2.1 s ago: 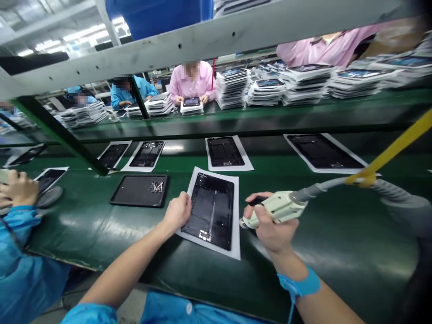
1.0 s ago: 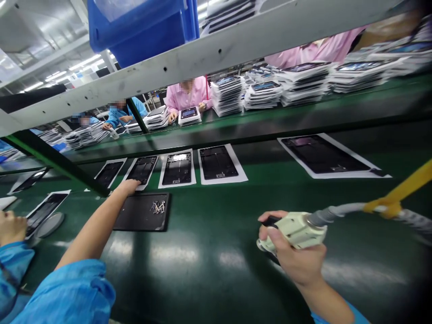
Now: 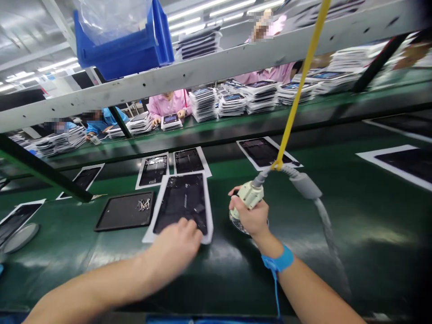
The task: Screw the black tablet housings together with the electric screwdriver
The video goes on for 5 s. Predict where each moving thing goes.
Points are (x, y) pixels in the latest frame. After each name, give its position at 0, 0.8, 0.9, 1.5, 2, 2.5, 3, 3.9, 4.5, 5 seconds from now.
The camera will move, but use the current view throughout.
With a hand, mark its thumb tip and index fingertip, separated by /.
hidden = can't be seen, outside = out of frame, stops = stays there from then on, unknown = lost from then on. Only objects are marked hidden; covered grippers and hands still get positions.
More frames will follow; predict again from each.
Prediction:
black tablet housing on white sheet: (181, 205) (217, 266) (217, 266) (217, 266) (217, 266) (217, 266) (217, 266) (217, 265) stops
small metal bracket: hidden hidden hidden (141, 194) (186, 211) (209, 215) (194, 212) hidden hidden hidden
left hand: (188, 240)/(194, 244) (148, 210)/(151, 212) (140, 201)/(144, 203) (142, 196)/(140, 198) (182, 215)/(183, 217) (203, 212)/(203, 214) (198, 210)/(199, 209) (192, 228)/(190, 222) (185, 213)/(188, 214) (185, 212)/(188, 215)

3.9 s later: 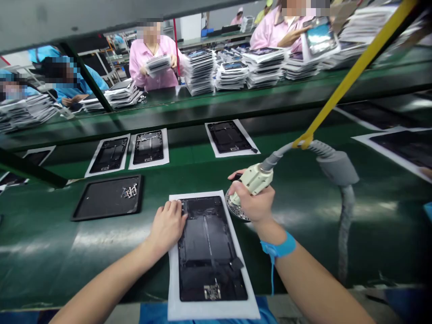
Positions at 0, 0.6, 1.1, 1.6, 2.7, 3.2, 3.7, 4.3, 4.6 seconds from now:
pale green electric screwdriver: (255, 180) (257, 184) (256, 184) (188, 182) (264, 179) (261, 179) (261, 178) (220, 222) (217, 226)
black tablet housing on white sheet: (209, 248) (206, 247) (206, 246) (200, 253) (204, 247) (199, 209) stops
left hand: (183, 213)/(181, 206) (175, 198)/(178, 198) (175, 197)/(179, 199) (173, 195)/(178, 196) (193, 199)/(190, 193) (191, 173)/(191, 175) stops
right hand: (232, 181)/(234, 177) (235, 184)/(238, 181) (235, 184)/(239, 180) (172, 187)/(176, 181) (242, 178)/(246, 174) (238, 178)/(243, 174) (238, 177)/(243, 173) (203, 229)/(202, 212) (200, 232)/(199, 216)

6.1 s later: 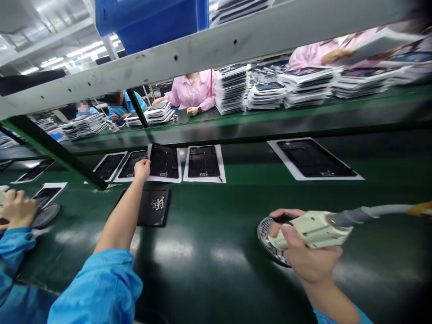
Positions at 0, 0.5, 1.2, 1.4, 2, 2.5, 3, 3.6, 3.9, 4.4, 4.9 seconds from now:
pale green electric screwdriver: (314, 230) (308, 230) (308, 226) (309, 225) (304, 223) (308, 223) (308, 224) (314, 226) (315, 225) (305, 224) (305, 223)
black tablet housing on white sheet: (164, 162) (157, 170) stops
black tablet housing on white sheet: (132, 165) (133, 163) (170, 180) (206, 242) (231, 281) (231, 281) (231, 281) (230, 274) stops
small metal bracket: hidden hidden hidden hidden hidden (151, 194) (198, 213) hidden hidden hidden hidden
left hand: (148, 162)/(149, 162) (129, 181)/(135, 178) (167, 208)/(172, 211) (225, 298)/(224, 298) (173, 221)/(176, 222) (151, 196)/(150, 197) (196, 215)/(198, 217) (207, 231)/(204, 221) (198, 216)/(199, 212) (197, 215)/(200, 215) (198, 214)/(201, 216)

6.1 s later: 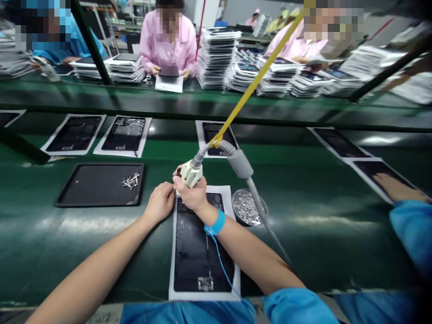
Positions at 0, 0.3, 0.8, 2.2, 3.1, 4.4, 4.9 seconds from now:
pale green electric screwdriver: (191, 174) (279, 184) (272, 181) (234, 226) (285, 209) hidden (279, 195)
black tablet housing on white sheet: (202, 243) (207, 240) (210, 239) (197, 209) (204, 211) (137, 129) (137, 129)
black tablet housing on white sheet: (124, 134) (124, 134) (124, 134) (124, 134) (124, 134) (84, 130) (86, 126)
left hand: (173, 191)/(179, 192) (174, 190)/(179, 190) (174, 190)/(179, 190) (195, 167)/(193, 169) (169, 194)/(169, 198) (79, 152)/(84, 150) (84, 145)/(89, 145)
right hand: (176, 178)/(180, 173) (248, 177)/(253, 173) (250, 177)/(254, 175) (214, 230)/(215, 214) (256, 206)/(258, 198) unknown

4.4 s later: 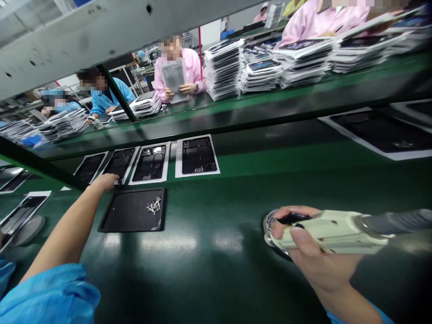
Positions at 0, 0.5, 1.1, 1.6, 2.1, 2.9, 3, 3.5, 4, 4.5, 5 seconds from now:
pale green electric screwdriver: hidden (326, 228) (338, 215) (330, 214) (330, 211) (334, 214) (333, 215) (331, 214) (321, 215) stops
black tablet housing on white sheet: (118, 165) (118, 162) (227, 275) (236, 284) stops
small metal bracket: hidden hidden hidden hidden (157, 196) (199, 217) (199, 217) hidden hidden hidden hidden
left hand: (116, 182)/(120, 180) (119, 177)/(122, 176) outside (156, 194)/(159, 195) (158, 195)/(155, 197) (197, 218)/(198, 220) (198, 219)/(198, 222) (211, 238)/(204, 220) (195, 213)/(198, 214) (199, 218)/(202, 216) (199, 218)/(203, 216)

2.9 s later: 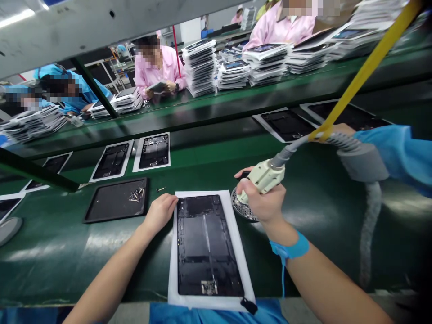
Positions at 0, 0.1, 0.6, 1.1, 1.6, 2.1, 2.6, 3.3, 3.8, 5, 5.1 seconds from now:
pale green electric screwdriver: (264, 177) (264, 178) (263, 178) (259, 180) (260, 181) (259, 182) (233, 180) (245, 177) (254, 175) (261, 179) (255, 190)
black tablet housing on white sheet: (207, 245) (207, 245) (206, 243) (205, 243) (206, 244) (206, 245) (204, 246) (205, 250) (206, 245) (201, 202) (201, 202)
left hand: (176, 200)/(178, 202) (177, 201)/(178, 205) (189, 216)/(183, 202) (174, 197)/(178, 198) (178, 201)/(182, 199) (178, 201)/(183, 200) (180, 201)/(184, 200) (181, 202)/(184, 202) (202, 198)/(199, 193) (195, 168)/(196, 168) (194, 169)/(194, 165)
right hand: (240, 179)/(241, 177) (239, 179)/(240, 178) (239, 180)/(240, 178) (236, 182)/(238, 178) (236, 183)/(240, 178) (236, 182)/(241, 178) (213, 181)/(216, 175) unknown

